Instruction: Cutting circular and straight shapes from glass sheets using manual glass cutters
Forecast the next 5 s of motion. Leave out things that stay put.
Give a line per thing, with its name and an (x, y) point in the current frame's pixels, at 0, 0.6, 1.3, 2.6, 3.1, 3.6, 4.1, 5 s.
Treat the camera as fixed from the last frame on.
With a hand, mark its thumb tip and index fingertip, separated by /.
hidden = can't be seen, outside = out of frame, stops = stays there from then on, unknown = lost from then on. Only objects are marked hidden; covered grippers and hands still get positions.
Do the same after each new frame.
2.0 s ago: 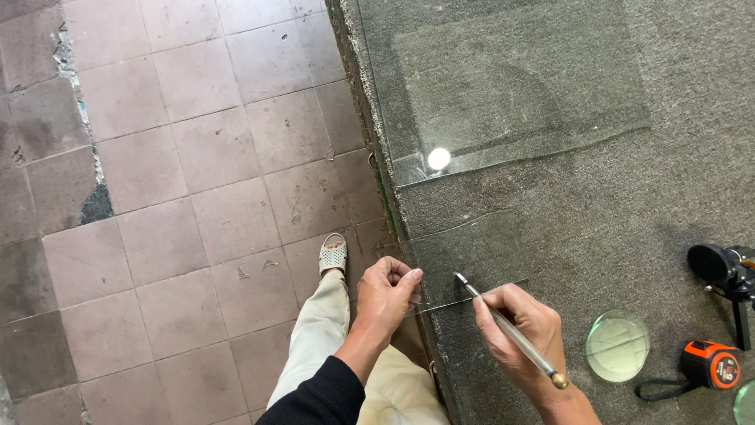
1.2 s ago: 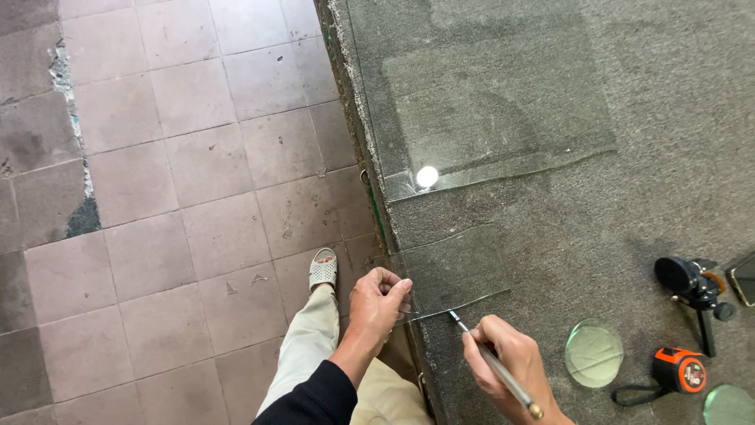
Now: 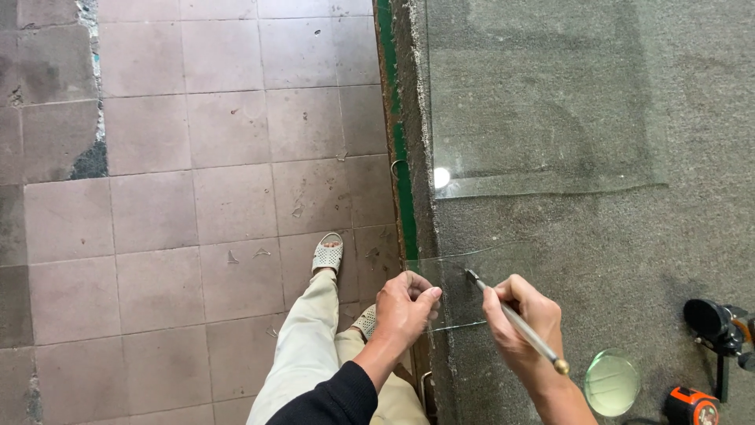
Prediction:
pen-style glass cutter with brass end: (517, 321) (502, 341) outside outside outside outside outside outside
small clear glass piece, trimmed to a disc: (439, 293) (438, 294) (561, 396) (567, 410) (564, 410) (532, 405) outside outside
small square clear glass piece: (505, 281) (502, 293) (481, 277) stops
left hand: (437, 290)/(432, 293) (413, 288)/(408, 295) (553, 401)/(555, 395) (559, 400)/(564, 374) (562, 409)/(576, 367) (525, 412)/(561, 371) outside outside
right hand: (487, 291)/(497, 311) (508, 341)/(496, 283) outside outside outside outside outside outside

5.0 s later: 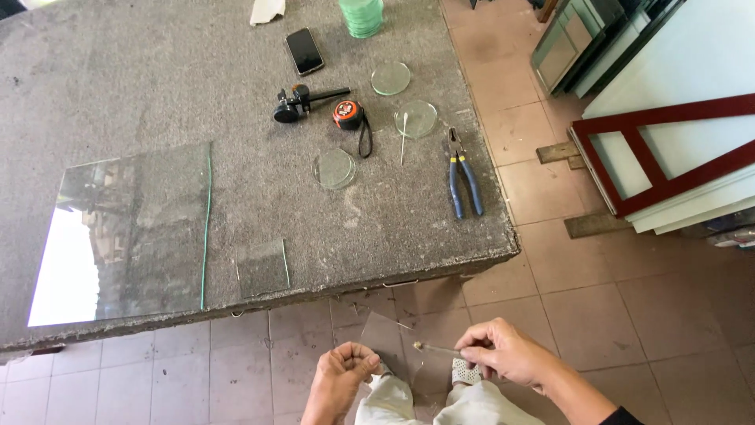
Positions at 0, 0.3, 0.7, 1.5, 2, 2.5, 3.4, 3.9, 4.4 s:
pen-style glass cutter with brass end: (460, 353) (454, 354) (455, 330) (446, 318) (440, 327) (452, 319) (439, 328) (448, 322) (445, 323)
small clear glass piece, trimmed to a disc: (392, 349) (384, 348) (369, 334) (370, 324) (368, 315) (372, 313) (409, 333) (407, 325) (402, 327)
left hand: (379, 360)/(377, 364) (375, 354)/(372, 356) (365, 340)/(360, 342) (369, 333)/(359, 337) (370, 324)/(357, 331) (374, 322)/(362, 324) (391, 348)/(401, 336) (394, 336)/(387, 344) (360, 306)/(393, 300)
right hand: (458, 360)/(455, 364) (454, 353)/(452, 359) (462, 334)/(460, 343) (450, 324)/(452, 339) (445, 333)/(442, 338) (440, 332)/(438, 329) (425, 326)/(422, 315) (445, 294)/(418, 313) (420, 320)/(419, 335)

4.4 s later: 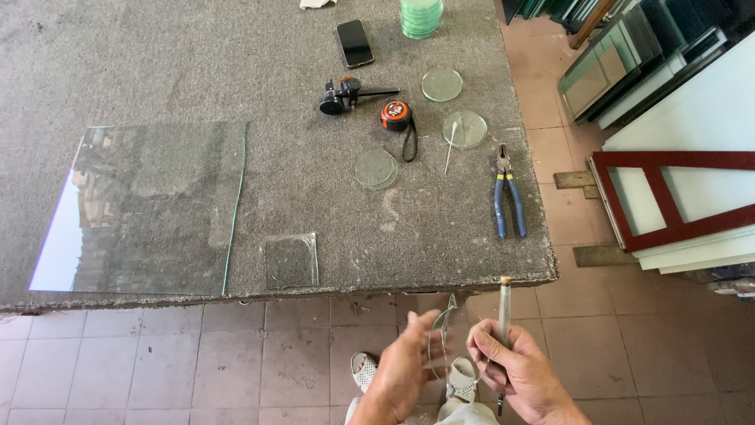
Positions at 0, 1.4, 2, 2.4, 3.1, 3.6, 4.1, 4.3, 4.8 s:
pen-style glass cutter with brass end: (503, 342) (416, 190) (406, 223) (411, 223) (400, 232) (372, 233) (367, 232) (364, 239) (354, 238)
small clear glass piece, trimmed to a disc: (453, 340) (381, 168) stops
small square clear glass piece: (291, 261) (291, 261) (291, 261) (311, 255) (321, 239) (316, 243) stops
left hand: (412, 313)/(440, 311) (300, 359)/(301, 358) (270, 280)/(257, 282) (304, 263)/(286, 280) (322, 260)/(312, 273) (321, 263)/(304, 273) stops
right hand: (475, 336)/(472, 351) (399, 182)/(399, 187) (398, 233)/(400, 239) (402, 236)/(410, 242) (377, 235)/(380, 238) (351, 240)/(352, 238) (343, 236)/(346, 236) (341, 238)/(348, 241) (334, 236)/(344, 242)

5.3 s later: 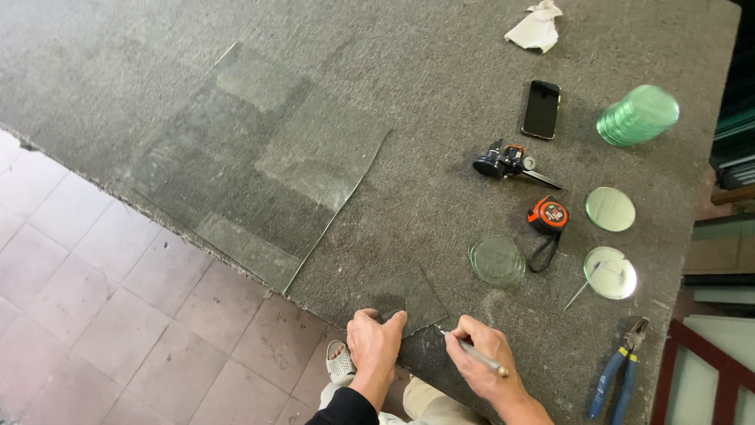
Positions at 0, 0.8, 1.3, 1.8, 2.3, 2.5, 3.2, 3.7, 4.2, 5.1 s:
pen-style glass cutter with brass end: (474, 352) (496, 328) (486, 362) (483, 359) (506, 345) (536, 343) (505, 362) (455, 327) (450, 328) hidden
small square clear glass piece: (405, 301) (421, 299) (424, 312) (417, 312) (412, 309) (394, 307) (401, 288) (401, 288) (401, 288) hidden
left hand: (402, 315)/(374, 315) (417, 304)/(418, 305) (416, 320)/(416, 322) (413, 320)/(413, 322) (404, 315)/(407, 316) (396, 302)/(393, 299) (354, 283)/(329, 270) outside (311, 403)/(304, 396) unknown
right hand: (452, 336)/(463, 348) (495, 328)/(491, 341) (485, 360)/(484, 373) (483, 357)/(482, 370) (498, 350)/(501, 362) (516, 346)/(510, 358) (480, 353)/(481, 355) (426, 329)/(429, 329) (425, 328)/(432, 329) unknown

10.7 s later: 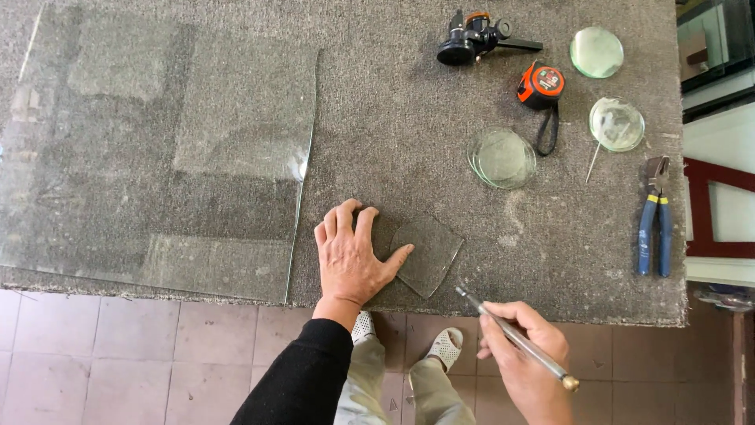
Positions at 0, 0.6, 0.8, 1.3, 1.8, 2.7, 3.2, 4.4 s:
pen-style glass cutter with brass end: (517, 338) (549, 335) (535, 352) (531, 343) (474, 323) (452, 340) (534, 374) (605, 419)
small square clear glass piece: (421, 254) (421, 260) (421, 260) (413, 261) (405, 248) (403, 251) (416, 256) (582, 359)
left hand: (411, 247)/(374, 216) (434, 244)/(394, 223) (432, 246)/(392, 226) (410, 244)/(399, 243) (384, 241)/(358, 238) (411, 246)/(364, 231) (428, 254)/(389, 234) (582, 357)/(576, 352)
right hand: (484, 318)/(481, 311) (503, 318)/(495, 308) (507, 319)/(497, 307) (497, 316)/(495, 318) (448, 295)/(455, 308) (435, 307)/(446, 326) (511, 354)/(499, 364) outside/(599, 423)

